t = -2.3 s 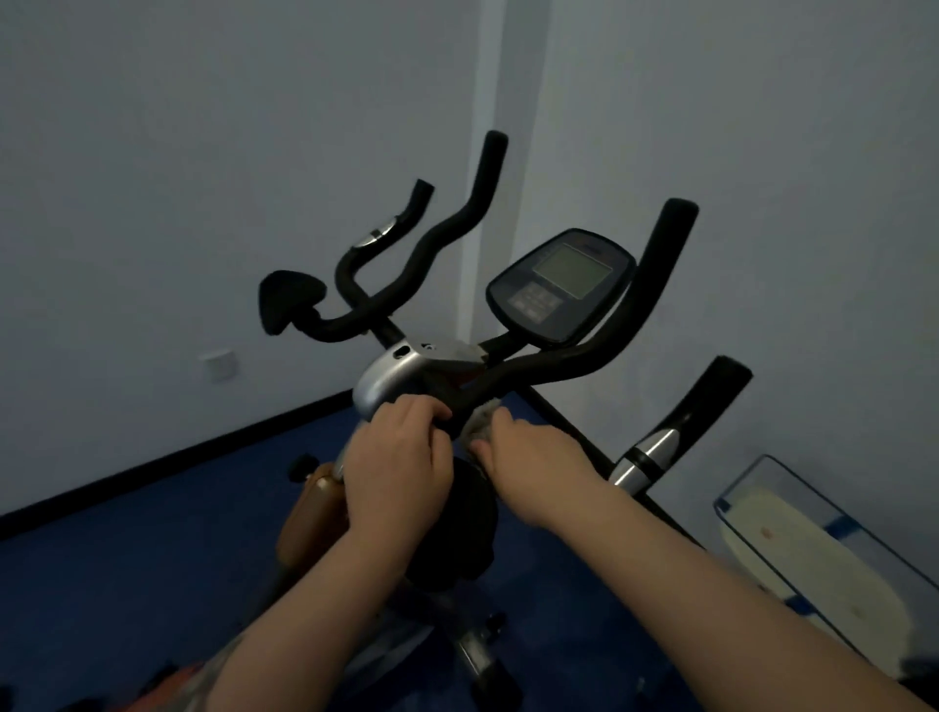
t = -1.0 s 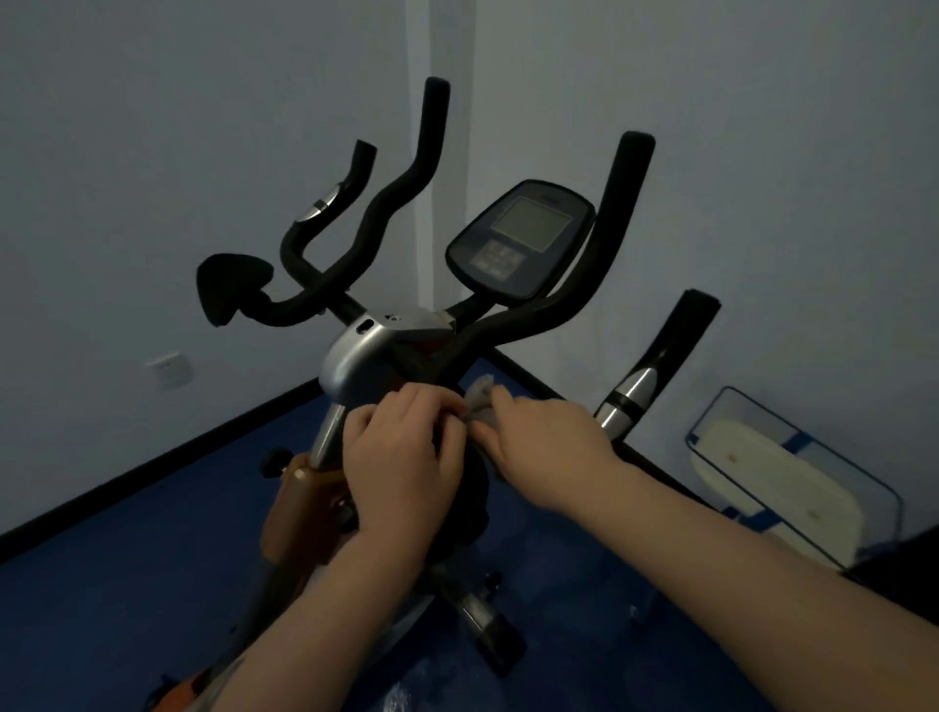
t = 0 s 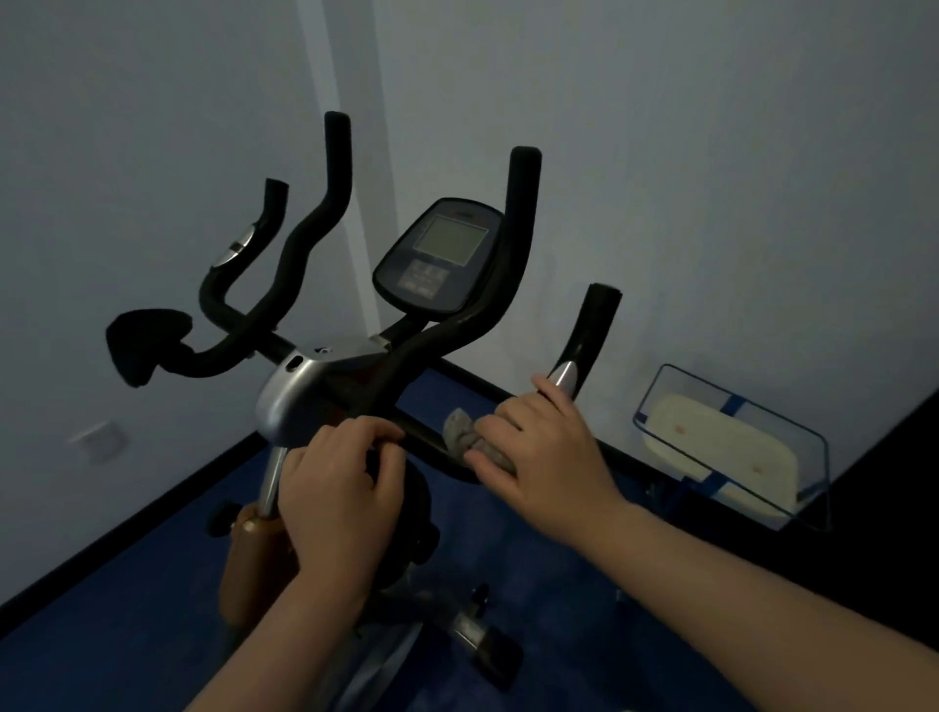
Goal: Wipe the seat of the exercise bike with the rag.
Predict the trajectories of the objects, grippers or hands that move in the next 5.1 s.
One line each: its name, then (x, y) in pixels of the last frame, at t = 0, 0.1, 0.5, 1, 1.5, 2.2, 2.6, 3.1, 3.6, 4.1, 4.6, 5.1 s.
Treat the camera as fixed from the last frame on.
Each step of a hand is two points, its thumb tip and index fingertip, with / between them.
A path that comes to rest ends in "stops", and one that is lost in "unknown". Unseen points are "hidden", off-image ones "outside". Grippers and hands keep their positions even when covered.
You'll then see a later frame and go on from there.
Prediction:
gray rag: (469, 439) (476, 437) (652, 389) (590, 319) (594, 286) (608, 265) (581, 313) (548, 376) (490, 428) (444, 432) (414, 428) (415, 431)
left hand: (384, 439)/(399, 441) (386, 441)/(401, 441) (487, 397)/(496, 394) (458, 405)/(471, 411) (454, 407)/(476, 408) (446, 406)/(470, 406) (445, 404)/(464, 402) (367, 433)/(359, 453) (365, 437)/(372, 447) (345, 440)/(356, 437) stops
right hand: (473, 444)/(491, 437) (483, 439)/(497, 424) (654, 382)/(658, 372) (602, 305)/(616, 291) (583, 277)/(578, 277) (601, 263)/(618, 238) (580, 312)/(575, 286) (563, 418)/(513, 360) (462, 460)/(489, 451) (445, 456)/(442, 435) (418, 458)/(402, 397) (420, 462)/(411, 397)

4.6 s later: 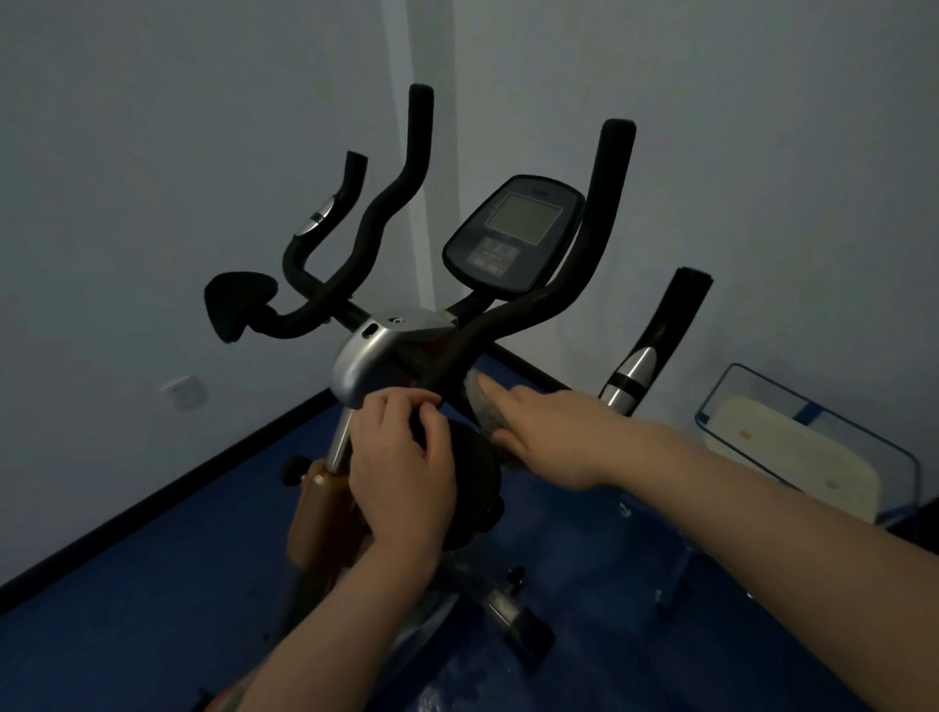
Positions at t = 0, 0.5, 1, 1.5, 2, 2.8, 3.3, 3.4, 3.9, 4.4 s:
gray rag: (483, 402) (483, 406) (542, 423) (721, 369) (649, 363) (640, 345) (669, 315) (669, 318) (607, 397) (560, 407)
left hand: (424, 407)/(437, 404) (423, 408)/(436, 405) (454, 401)/(471, 398) (527, 382)/(543, 389) (527, 386)/(545, 397) (522, 383)/(537, 392) (516, 384)/(536, 392) (514, 381)/(533, 387) (465, 393)/(485, 386) (444, 405)/(437, 421)
right hand: (485, 432)/(472, 372) (486, 436)/(481, 373) (551, 447)/(543, 401) (719, 357)/(723, 360) (667, 342)/(699, 327) (666, 315)/(681, 307) (658, 291)/(655, 281) (653, 295)/(656, 289) (598, 417)/(579, 388) (544, 455)/(567, 439)

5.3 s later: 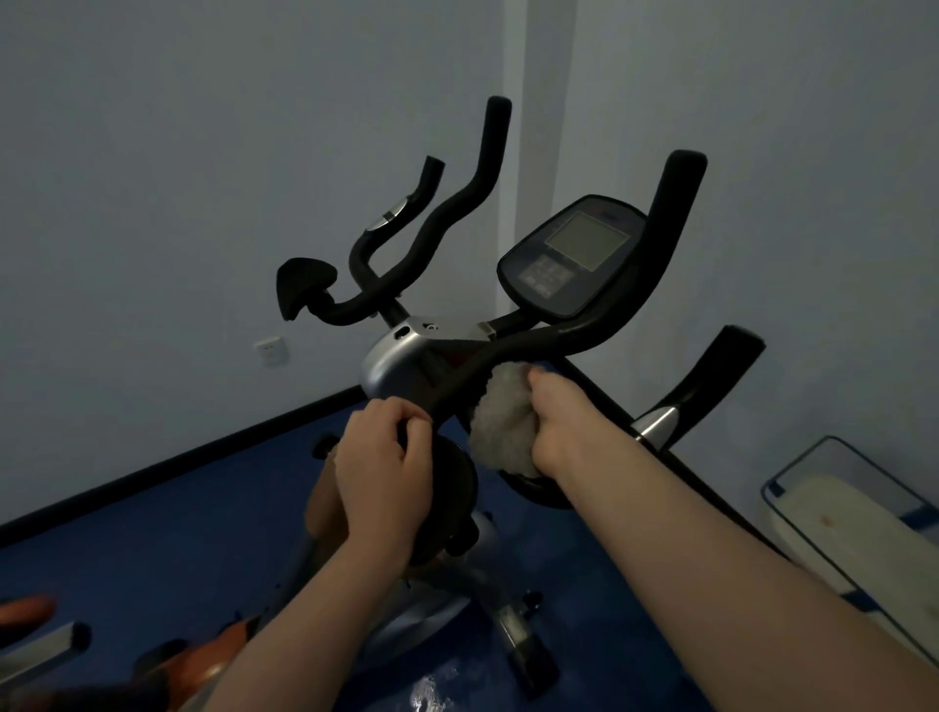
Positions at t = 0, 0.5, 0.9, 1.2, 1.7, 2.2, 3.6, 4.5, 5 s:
gray rag: (505, 420) (473, 406) (477, 417) (487, 437) (494, 444) (494, 445) (747, 355) (722, 331) (729, 334)
left hand: (411, 421)/(428, 427) (413, 422)/(432, 429) (412, 420)/(431, 430) (412, 421)/(432, 430) (412, 420)/(435, 431) (415, 421)/(436, 430) (497, 423)/(522, 432) (496, 428)/(522, 433) (501, 430)/(519, 434)
right hand: (517, 366)/(501, 385) (454, 387)/(473, 379) (458, 405)/(468, 390) (460, 429)/(486, 397) (482, 446)/(504, 417) (487, 464)/(491, 400) (775, 300)/(750, 314) (724, 317)/(786, 287) (713, 310)/(792, 301)

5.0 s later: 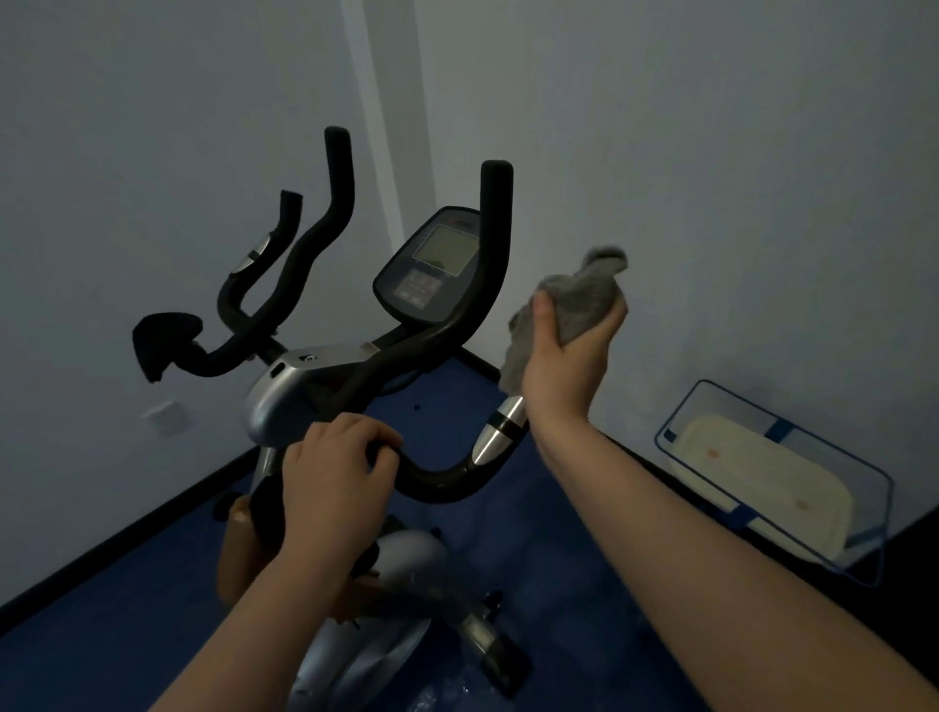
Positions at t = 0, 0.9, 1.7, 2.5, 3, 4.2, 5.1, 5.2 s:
gray rag: (562, 313) (564, 339) (540, 405) (487, 463) (467, 447) (386, 457) (513, 421) (493, 427)
left hand: (385, 443)/(402, 443) (396, 442)/(413, 446) (378, 435)/(399, 435) (322, 449)/(343, 458) (321, 447)/(339, 453) (305, 452)/(325, 443) (401, 417)/(423, 419) (401, 418)/(423, 424)
right hand: (542, 295)/(604, 276) (544, 328)/(606, 313) (422, 461)/(436, 434) (424, 476)/(410, 428) (395, 486)/(422, 440) (343, 438)/(376, 422) (520, 385)/(519, 364) (507, 422)/(506, 388)

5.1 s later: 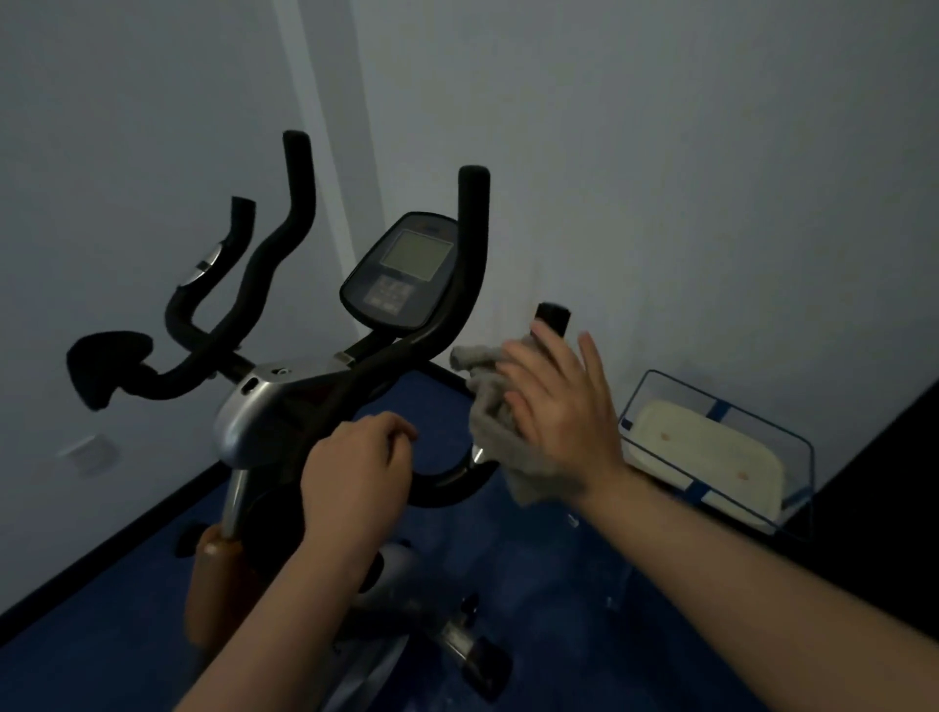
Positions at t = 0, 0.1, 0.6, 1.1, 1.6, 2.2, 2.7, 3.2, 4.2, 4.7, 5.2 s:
gray rag: (506, 420) (488, 427) (502, 413) (521, 330) (509, 346) (522, 360) (512, 377) (510, 373) (517, 418) (470, 475) (436, 487)
left hand: (394, 425)/(415, 425) (394, 426)/(415, 430) (397, 427)/(414, 431) (394, 427)/(410, 430) (391, 430)/(411, 432) (392, 428)/(412, 431) (400, 427)/(421, 433) (403, 433)/(424, 438) (382, 420)/(401, 422) (321, 461)/(317, 452) (320, 461)/(321, 450)
right hand: (512, 384)/(507, 364) (502, 421)/(497, 388) (507, 403)/(545, 343) (520, 311)/(527, 274) (520, 288)/(519, 290) (507, 266)/(498, 301) (483, 373)/(551, 348) (508, 346)/(571, 318) (455, 425)/(485, 438) (438, 444)/(477, 453) (375, 482)/(347, 467)

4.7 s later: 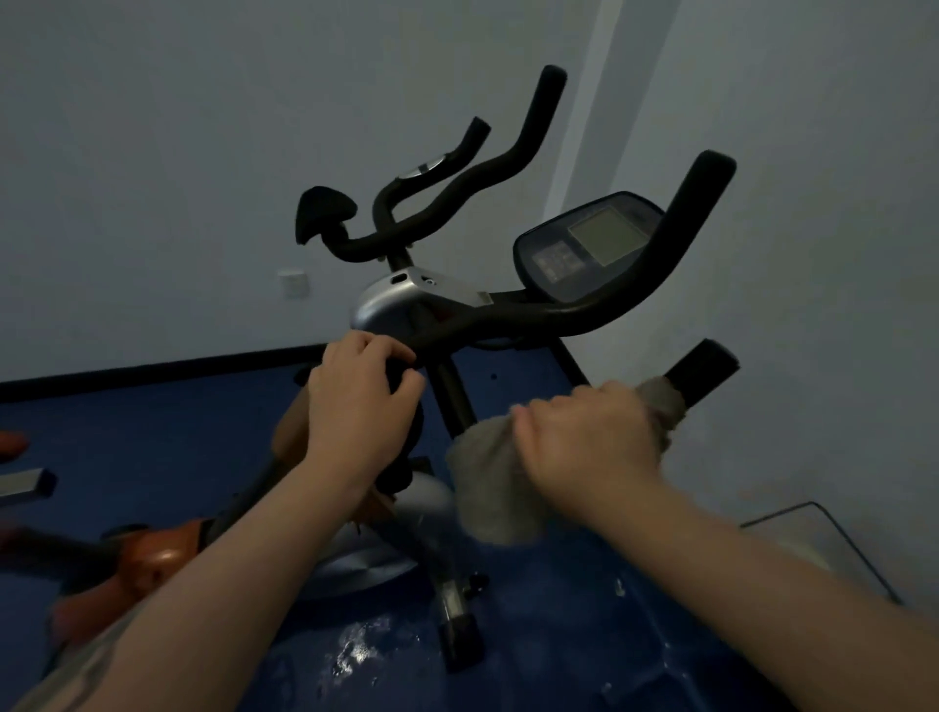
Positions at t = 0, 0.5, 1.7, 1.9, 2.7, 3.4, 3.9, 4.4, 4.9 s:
gray rag: (528, 462) (494, 453) (545, 442) (542, 443) (634, 363) (630, 380) (611, 404) (527, 448) (502, 415)
left hand: (413, 367)/(415, 358) (411, 366)/(418, 358) (494, 368)/(511, 375) (494, 372)/(506, 382) (494, 373)/(500, 382) (496, 378)/(499, 387) (498, 381)/(496, 396) (442, 359)/(459, 370) (367, 352)/(396, 344)
right hand: (515, 415)/(548, 447) (445, 413)/(433, 387) (574, 396)/(603, 409) (580, 402)/(585, 411) (709, 321)/(714, 310) (709, 340)/(696, 339) (611, 344)/(630, 359) (516, 432)/(524, 410) (481, 445)/(463, 397)

